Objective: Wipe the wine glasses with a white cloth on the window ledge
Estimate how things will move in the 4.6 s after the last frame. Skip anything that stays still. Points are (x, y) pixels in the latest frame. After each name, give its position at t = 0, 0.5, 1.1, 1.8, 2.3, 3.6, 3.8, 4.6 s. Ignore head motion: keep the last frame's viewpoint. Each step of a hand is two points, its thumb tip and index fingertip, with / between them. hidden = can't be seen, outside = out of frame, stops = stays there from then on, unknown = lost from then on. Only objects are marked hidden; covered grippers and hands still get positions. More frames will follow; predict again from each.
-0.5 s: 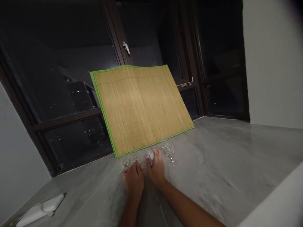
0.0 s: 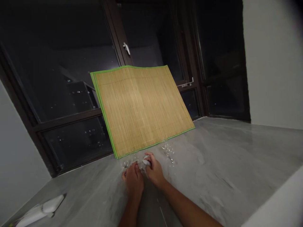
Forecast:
white cloth: (147, 161) (148, 161) (142, 164) (146, 163) (145, 163) (145, 163) (147, 162) (150, 166)
clear wine glass: (139, 166) (139, 166) (137, 166) (139, 166) (139, 166) (139, 166) (140, 165) (140, 173)
right hand: (148, 166)/(145, 155) (149, 162)/(152, 149) (147, 168)/(141, 157) (150, 163)/(147, 151) (148, 166)/(143, 158) (147, 161)/(147, 152) (150, 159)/(149, 152) (149, 163)/(149, 157)

